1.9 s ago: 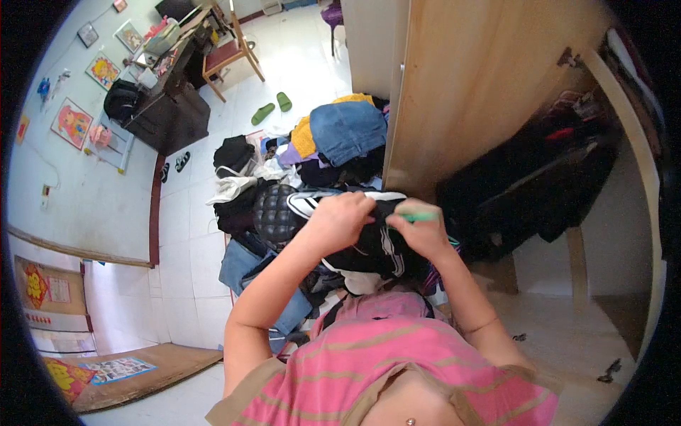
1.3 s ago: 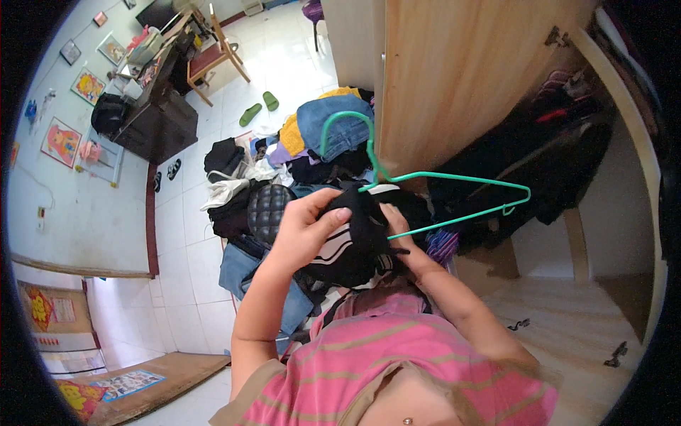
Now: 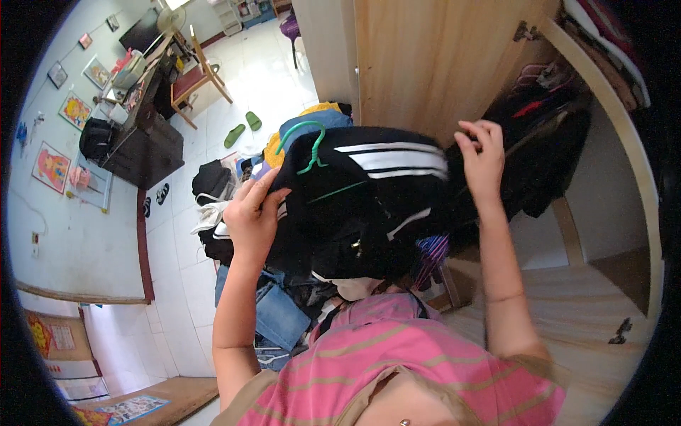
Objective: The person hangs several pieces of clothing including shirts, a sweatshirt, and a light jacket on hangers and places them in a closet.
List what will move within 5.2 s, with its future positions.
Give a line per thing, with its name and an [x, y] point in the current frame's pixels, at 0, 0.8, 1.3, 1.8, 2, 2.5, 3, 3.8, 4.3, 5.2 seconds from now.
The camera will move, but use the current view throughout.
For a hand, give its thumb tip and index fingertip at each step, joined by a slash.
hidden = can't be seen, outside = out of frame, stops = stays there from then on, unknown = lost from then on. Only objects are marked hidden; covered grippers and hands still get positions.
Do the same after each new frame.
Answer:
black jacket with white stripes: [356, 202] [377, 208] [345, 235] [357, 229] [356, 222] [356, 235] [360, 231] [357, 239] [436, 213] [385, 186]
green hanger: [321, 176] [334, 208] [335, 205] [341, 204] [342, 203] [341, 203] [353, 194] [414, 204] [484, 181] hidden
left hand: [280, 190]/[275, 170] [299, 220]/[296, 201] [292, 206]/[284, 207] [307, 211]/[299, 205] [306, 208]/[298, 205] [299, 198]/[296, 202] [316, 199]/[323, 182] [277, 218]/[272, 207] [332, 270]/[334, 270] [383, 245]/[368, 209]
right hand: [457, 138]/[463, 131] [430, 131]/[426, 128] [400, 193]/[403, 176] [394, 182]/[394, 178] [384, 168]/[374, 171] [377, 207]/[385, 201] [387, 200]/[393, 195] [447, 211]/[449, 210] [514, 211]/[508, 206] [398, 104]/[397, 99]

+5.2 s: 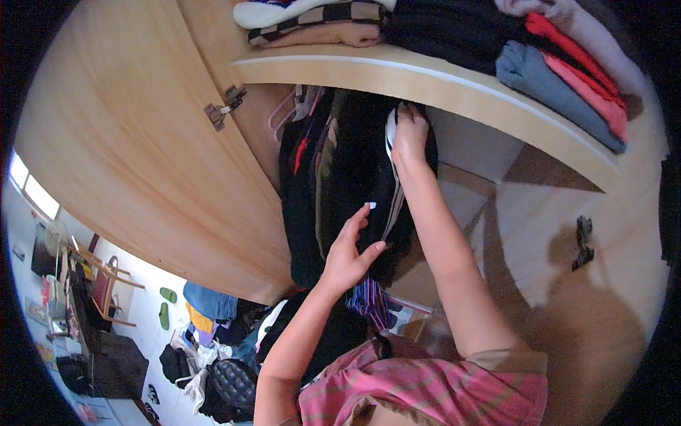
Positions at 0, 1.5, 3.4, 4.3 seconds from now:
black jacket with white stripes: [385, 186] [357, 217] stops
black top with red trim: [335, 330] [335, 330] [223, 275] [129, 392]
purple hanger: hidden hidden [314, 245] [94, 368]
left hand: [383, 245]/[368, 209] [304, 243]/[288, 223] [279, 267]/[287, 270] [220, 311]/[199, 295]
right hand: [398, 104]/[398, 99] [387, 225]/[388, 222] [325, 289]/[325, 260] [121, 387]/[72, 335]

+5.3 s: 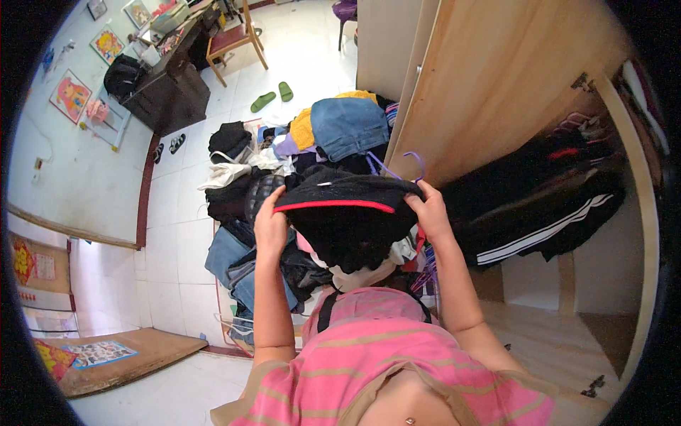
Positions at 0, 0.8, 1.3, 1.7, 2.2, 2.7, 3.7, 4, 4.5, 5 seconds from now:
black top with red trim: [346, 218] [356, 238] [346, 236] [338, 236] [342, 172] [360, 188] [541, 229] [572, 295] [495, 331] [561, 289]
purple hanger: [396, 173] [360, 184] [404, 186] [384, 240] [400, 218] [405, 192] [661, 185] hidden [564, 349] [601, 309]
left hand: [279, 209]/[283, 189] [355, 208]/[359, 196] [334, 198]/[337, 194] [330, 191]/[325, 186] [336, 217]/[331, 201] [370, 265]/[364, 254] [388, 286]/[413, 255] [409, 310]/[420, 297] [476, 305]/[469, 318] [571, 266]/[565, 276]
right hand: [404, 195]/[402, 189] [367, 212]/[373, 195] [408, 203]/[417, 200] [398, 240]/[393, 232] [402, 191]/[396, 182] [405, 157]/[398, 157] unknown

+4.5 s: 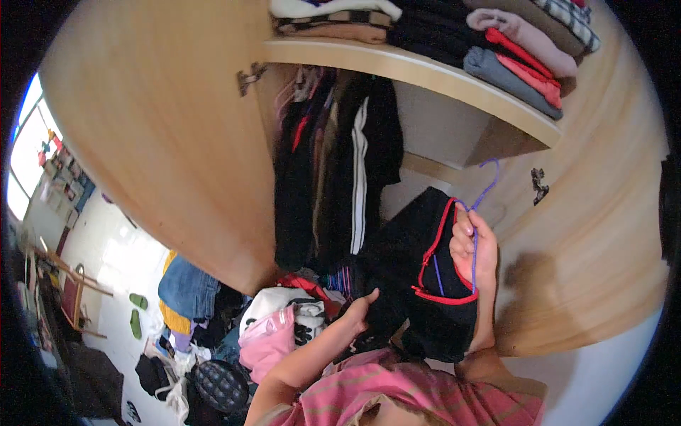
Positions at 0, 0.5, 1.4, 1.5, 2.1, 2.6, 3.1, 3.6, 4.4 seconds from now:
black top with red trim: [420, 272] [443, 135] [349, 76] [346, 94] [312, 104] [294, 246] stops
purple hanger: [460, 234] [457, 159] hidden hidden hidden hidden hidden hidden hidden
left hand: [380, 288]/[392, 295] [402, 172]/[411, 179] [394, 147]/[384, 140] [381, 144]/[372, 144] [359, 179]/[351, 177] [335, 286]/[330, 279] [295, 334]/[280, 319] [296, 332]/[283, 322] [273, 353]/[266, 348]
right hand: [473, 211]/[462, 206] [459, 152]/[454, 142] [405, 91]/[400, 94] [395, 91]/[389, 95] [364, 121]/[375, 109] [366, 258]/[375, 257] [364, 320]/[366, 322] [371, 306]/[373, 307] [373, 299]/[370, 303]

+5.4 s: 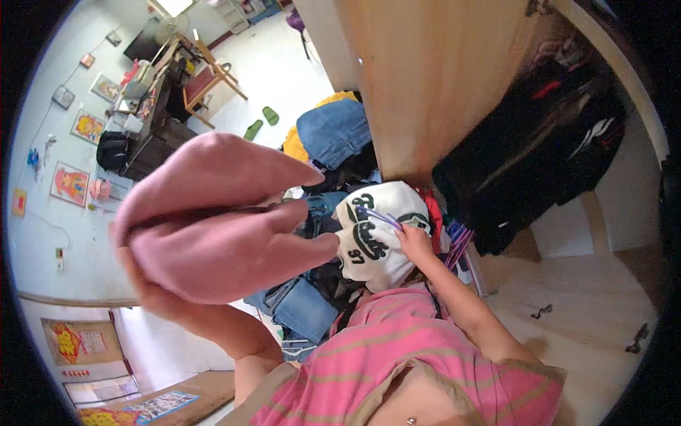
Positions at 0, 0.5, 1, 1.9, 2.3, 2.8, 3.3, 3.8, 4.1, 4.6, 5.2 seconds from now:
pink jacket: [218, 218] [354, 246] [361, 233] [364, 233] [353, 223] [362, 241] [367, 247] [366, 237] [356, 244] [357, 254] [356, 226]
purple hanger: [385, 220] [344, 217] [342, 199] [373, 227] [384, 218] [380, 216] [401, 212] [401, 221] [380, 221] [355, 238] [276, 219]
left hand: [131, 255]/[132, 218] [344, 235]/[345, 219] [312, 220]/[302, 206] [317, 210]/[314, 201] [353, 231]/[344, 213] [353, 231]/[341, 222] [356, 225]/[340, 226] [348, 240]/[334, 236] [330, 242]/[321, 241] [308, 252]/[298, 244] [250, 233]/[242, 233]
right hand: [397, 232]/[397, 224] [362, 250]/[363, 224] [381, 201]/[392, 196] [388, 237]/[387, 238] [378, 223]/[375, 219] [385, 216]/[388, 210] [390, 233]/[403, 209] [370, 238]/[377, 217] [385, 226]/[386, 213] [413, 217]/[410, 209] [439, 291]/[436, 256]

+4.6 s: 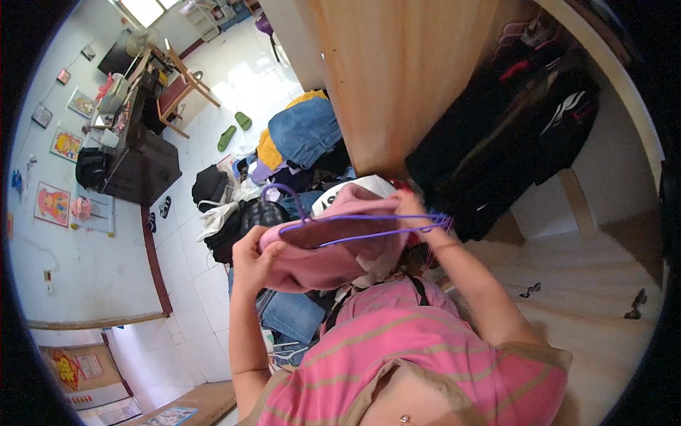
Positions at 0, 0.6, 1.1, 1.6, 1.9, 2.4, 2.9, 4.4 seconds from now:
pink jacket: [335, 245] [328, 211] [395, 224] [502, 270] [537, 287] [557, 218] [562, 156] [537, 163]
purple hanger: [330, 227] [249, 209] [378, 212] [552, 316] [589, 329] [604, 193] hidden hidden
left hand: [285, 243]/[274, 237] [227, 228]/[219, 228] [324, 204]/[322, 196] [463, 201]/[462, 185] [494, 256]/[503, 232] [543, 208]/[548, 183] [559, 159]/[558, 133] [487, 198]/[486, 190]
right hand: [390, 207]/[386, 198] [415, 269]/[409, 234] [432, 249]/[438, 217] [542, 352]/[558, 346] [575, 356]/[579, 352] [603, 212]/[598, 202] [604, 121]/[600, 118] [598, 110]/[608, 114]

